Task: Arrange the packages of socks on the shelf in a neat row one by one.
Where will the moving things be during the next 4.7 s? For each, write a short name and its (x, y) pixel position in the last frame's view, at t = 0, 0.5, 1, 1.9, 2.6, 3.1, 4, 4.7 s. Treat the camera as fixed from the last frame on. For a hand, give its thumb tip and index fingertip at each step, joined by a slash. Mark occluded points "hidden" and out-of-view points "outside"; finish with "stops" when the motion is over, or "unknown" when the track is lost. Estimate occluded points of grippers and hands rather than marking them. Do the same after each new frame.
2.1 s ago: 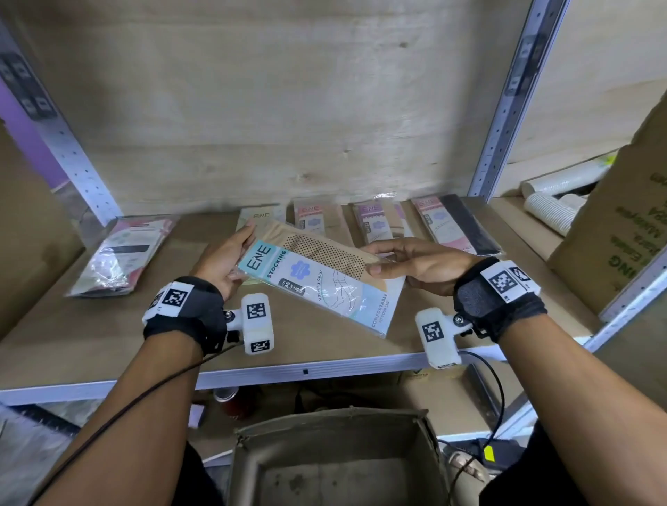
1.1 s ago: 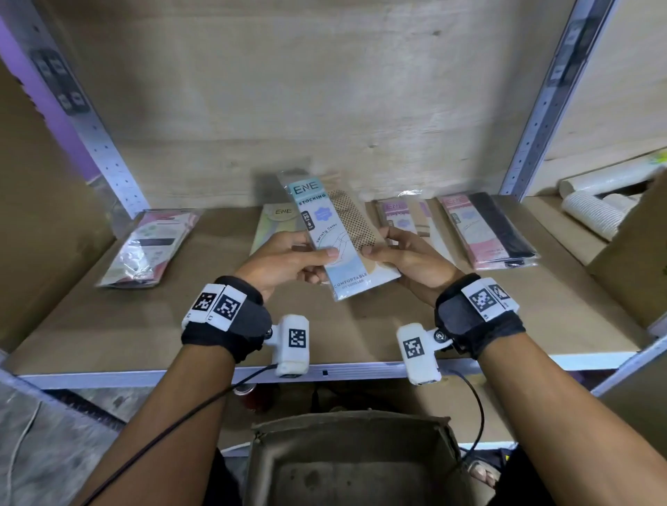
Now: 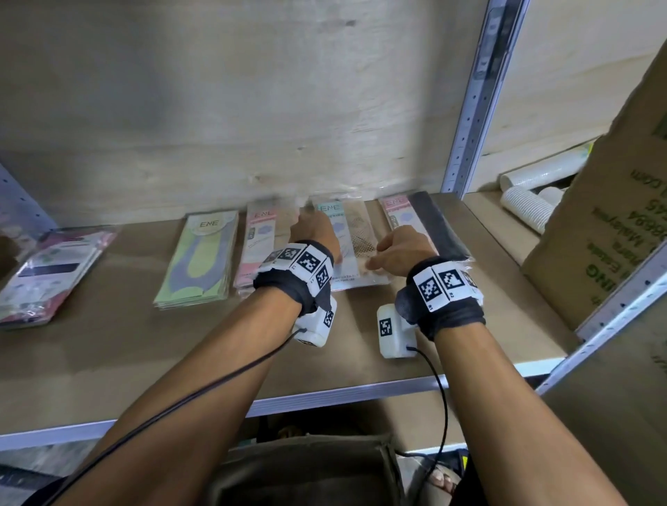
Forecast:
pink-label black stocking package: (50, 274) (50, 274) (50, 274) (50, 274) (76, 285) (121, 247) (265, 297) (251, 301)
right hand: (366, 265)/(378, 253) (367, 263)/(379, 249) (331, 236)/(331, 233) (88, 286)/(76, 274) (86, 300)/(89, 292) (167, 292)/(152, 264) (310, 290)/(304, 279) (309, 295)/(297, 282)

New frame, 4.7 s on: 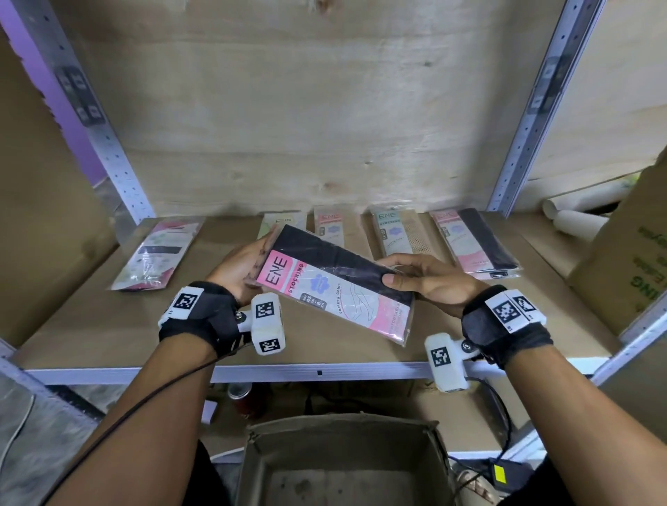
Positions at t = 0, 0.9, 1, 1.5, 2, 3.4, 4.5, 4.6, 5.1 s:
pink-label black stocking package: (336, 282) (400, 220) (410, 215) (449, 214) (458, 233) (471, 231) stops
pink-label black stocking package: (158, 252) (158, 252) (158, 252) (158, 252) (158, 252) (158, 252) (169, 265) (174, 272) (211, 237)
left hand: (277, 229)/(283, 251) (414, 245)/(407, 241) (429, 247)/(423, 238) (461, 248)/(452, 238) (483, 258)/(465, 243) (323, 210)/(324, 219) (114, 274)/(124, 290) (122, 285)/(130, 300) (146, 207)/(181, 246)
right hand: (385, 281)/(373, 270) (445, 236)/(449, 233) (453, 233)/(456, 231) (497, 235)/(501, 223) (507, 252)/(504, 249) (398, 234)/(395, 235) (171, 275)/(177, 272) (170, 284)/(177, 285) (216, 255)/(209, 247)

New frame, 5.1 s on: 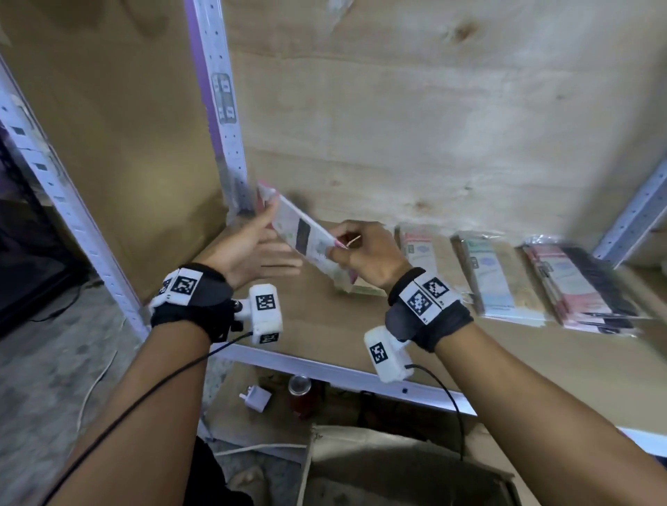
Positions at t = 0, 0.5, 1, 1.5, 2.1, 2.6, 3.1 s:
pink-label black stocking package: (307, 237) (371, 255) (418, 287) (423, 294) (444, 285) (488, 266) (563, 246)
left hand: (282, 201)/(291, 240) (361, 231)/(364, 235) (375, 241)/(370, 244) (377, 227)/(372, 256) (373, 225)/(387, 252) (505, 284)/(499, 281) (574, 267)/(566, 261)
right hand: (327, 255)/(325, 246) (432, 252)/(434, 243) (486, 287)/(474, 274) (492, 299)/(481, 291) (515, 290)/(501, 286) (544, 296)/(539, 289) (625, 265)/(634, 262)

